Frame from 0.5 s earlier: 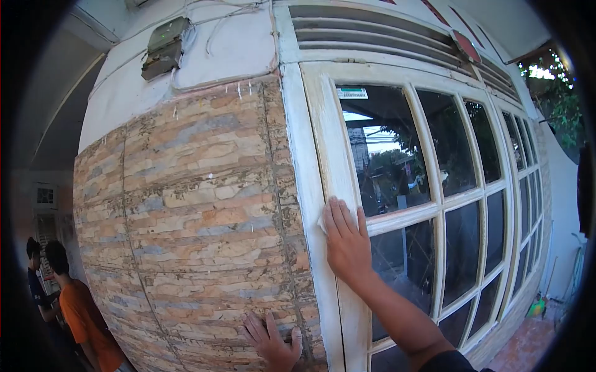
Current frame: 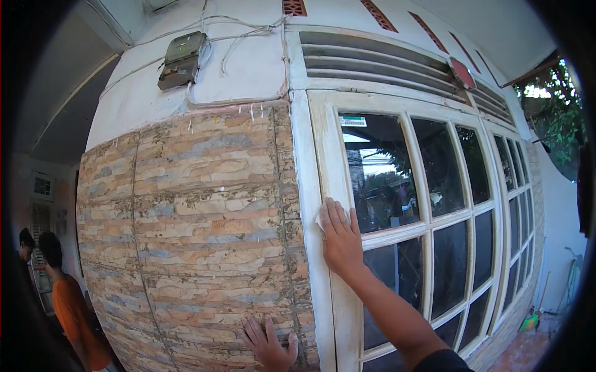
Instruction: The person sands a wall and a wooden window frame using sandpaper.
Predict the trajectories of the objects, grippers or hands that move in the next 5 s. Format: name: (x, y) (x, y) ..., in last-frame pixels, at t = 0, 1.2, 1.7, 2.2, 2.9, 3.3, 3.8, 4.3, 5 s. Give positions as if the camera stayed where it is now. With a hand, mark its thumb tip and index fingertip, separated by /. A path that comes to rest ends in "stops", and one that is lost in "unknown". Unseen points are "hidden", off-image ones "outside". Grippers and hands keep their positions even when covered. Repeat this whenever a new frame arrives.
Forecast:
folded piece of sandpaper: (322, 218) (320, 231) (320, 233) (328, 229) (324, 235) (323, 184) (318, 158) (312, 156) (309, 115)
right hand: (329, 231)/(328, 206) (317, 243)/(324, 216) (326, 246)/(326, 218) (326, 250)/(320, 235) (322, 254)/(331, 226) (324, 202)/(330, 178) (317, 172)/(324, 150) (316, 169)/(321, 146) (307, 124)/(311, 108)

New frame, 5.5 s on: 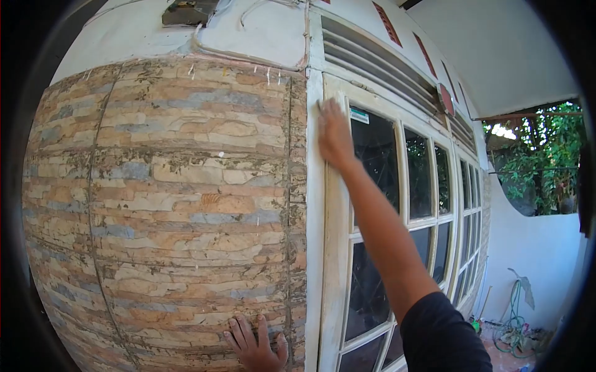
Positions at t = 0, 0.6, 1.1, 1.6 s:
folded piece of sandpaper: (322, 108) (326, 88) (324, 90) (319, 93)
right hand: (321, 119)/(324, 103) (325, 98)/(329, 87) (324, 102)/(328, 92) (320, 102)/(321, 85)

